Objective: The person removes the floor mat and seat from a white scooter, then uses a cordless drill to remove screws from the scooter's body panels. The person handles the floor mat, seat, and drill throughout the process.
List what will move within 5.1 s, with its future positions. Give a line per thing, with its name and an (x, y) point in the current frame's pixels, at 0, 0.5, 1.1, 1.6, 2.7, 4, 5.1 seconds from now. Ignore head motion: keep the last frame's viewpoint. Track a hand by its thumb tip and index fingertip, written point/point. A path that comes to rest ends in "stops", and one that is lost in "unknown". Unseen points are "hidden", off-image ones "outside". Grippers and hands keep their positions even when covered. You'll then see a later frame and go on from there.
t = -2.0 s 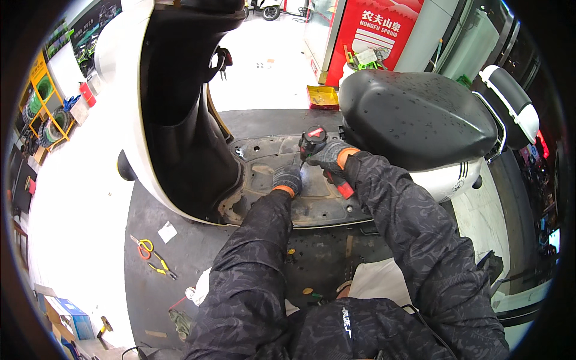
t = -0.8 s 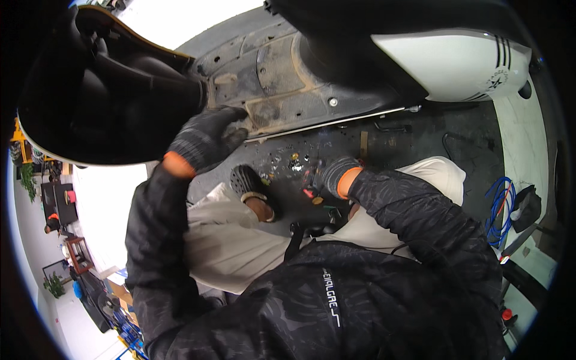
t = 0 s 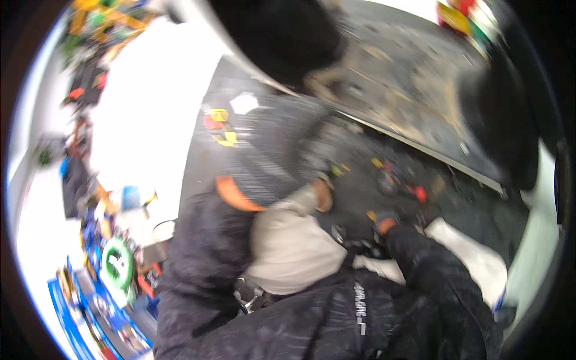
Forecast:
green-handled screwdriver: hidden hidden (422, 81) hidden hidden hidden (389, 76)
left hand: (321, 133)/(329, 112) (371, 136)/(362, 133) (412, 90)/(405, 93) (388, 62)/(377, 59) (379, 54)/(376, 53) (382, 58)/(386, 55) (386, 77)/(375, 73)
right hand: (372, 216)/(376, 215) (372, 173)/(381, 165) (418, 178)/(418, 158) (396, 203)/(393, 178) (405, 207)/(403, 183) (411, 203)/(413, 187) (411, 207)/(414, 192)

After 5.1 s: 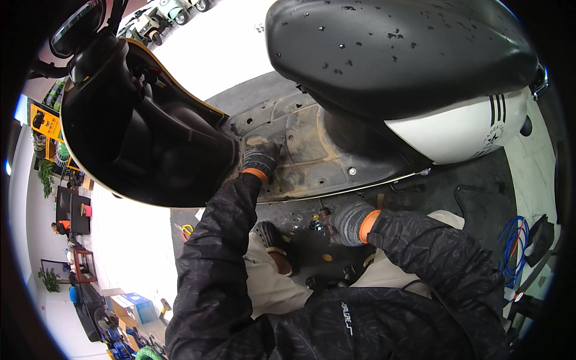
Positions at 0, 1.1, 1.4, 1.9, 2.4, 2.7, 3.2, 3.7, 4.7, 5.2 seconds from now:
left hand: (277, 151)/(270, 152) (280, 146)/(271, 149) (277, 142)/(272, 143) (277, 144)/(268, 147) (278, 139)/(275, 141) (279, 132)/(276, 134) (284, 145)/(278, 147) (292, 136)/(284, 144) (298, 136)/(293, 142) (299, 134)/(299, 141)

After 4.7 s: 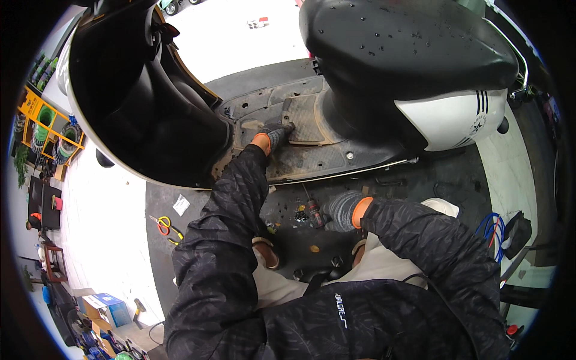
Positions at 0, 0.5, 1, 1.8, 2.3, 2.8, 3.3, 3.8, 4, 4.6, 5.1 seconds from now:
dusty black curved floorboard cover panel: (311, 120) (311, 118) (310, 119) (310, 121) (313, 112) (312, 114) (312, 113) (312, 114) (311, 113) (315, 112) (294, 106)
left hand: (292, 124)/(285, 131) (292, 124)/(289, 132) (290, 125)/(287, 133) (275, 140)/(271, 140) (289, 109)/(278, 114) (290, 102)/(283, 109) (293, 104)/(289, 106) (293, 104)/(290, 106) (292, 107)/(289, 109) (307, 94)/(301, 98) (276, 78)/(271, 85)
right hand: (326, 229)/(328, 217) (328, 229)/(328, 216) (325, 222)/(331, 215) (310, 163)/(312, 147) (293, 152)/(297, 131) (298, 141)/(298, 135) (297, 137)/(296, 129) (300, 141)/(301, 134) (298, 143)/(298, 137) (301, 147)/(299, 140) (283, 150)/(271, 130)

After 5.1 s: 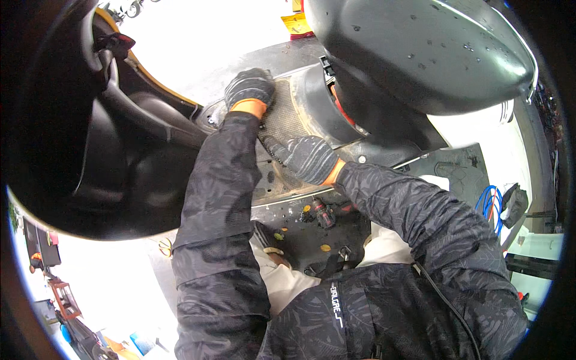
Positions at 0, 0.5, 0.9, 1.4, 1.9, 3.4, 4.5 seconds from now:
dusty black curved floorboard cover panel: (297, 112) (276, 179) (318, 196) (316, 189) (316, 181) (317, 194) (315, 183)
left hand: (265, 75)/(259, 82) (250, 144)/(234, 154) (291, 204)/(275, 211) (294, 218)/(278, 203) (173, 206)/(221, 166) (289, 247)/(276, 225) (287, 240)/(277, 218)
right hand: (287, 162)/(270, 140) (328, 217)/(332, 197) (348, 212)/(352, 202) (352, 198)/(344, 189) (349, 182)/(337, 159) (360, 188)/(341, 175) (353, 183)/(342, 169)

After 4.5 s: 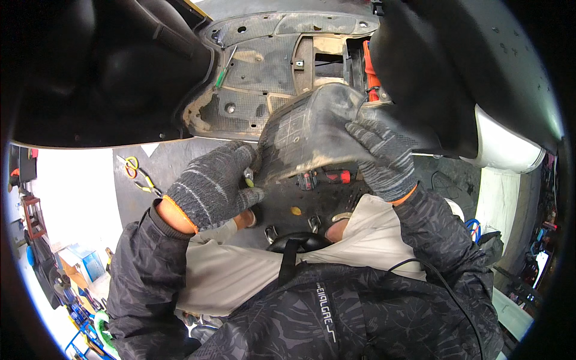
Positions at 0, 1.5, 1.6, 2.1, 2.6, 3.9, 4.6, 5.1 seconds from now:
dusty black curved floorboard cover panel: (312, 133) (286, 103) (286, 112) (295, 124) (314, 130) (325, 67) stops
left hand: (255, 192)/(252, 161) (176, 119)/(185, 95) (187, 116)/(194, 98) (201, 121)/(202, 109) (233, 125)/(234, 115) (301, 54)/(291, 61) (306, 64)/(296, 59) (307, 63)/(300, 65)
right hand: (355, 151)/(349, 129) (316, 134)/(313, 133) (310, 146)/(310, 140) (326, 147)/(327, 150) (373, 147)/(374, 139) unknown

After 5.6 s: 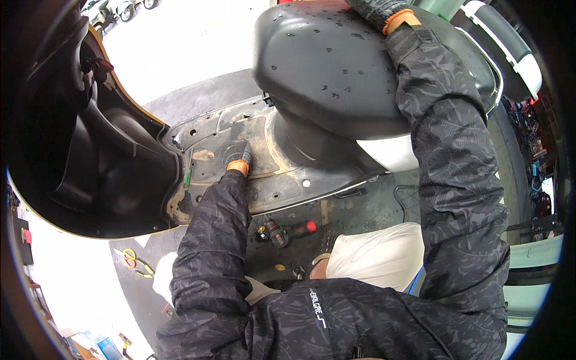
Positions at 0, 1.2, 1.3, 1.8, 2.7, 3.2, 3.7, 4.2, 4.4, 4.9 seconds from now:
left hand: (244, 141)/(241, 147) (305, 147)/(284, 124) (278, 121)/(263, 105) (308, 164)/(282, 125) (248, 142)/(235, 144) (270, 114)/(269, 111) (293, 109)/(296, 106) (263, 124)/(253, 118) (242, 134)/(234, 130) (244, 129)/(236, 132)

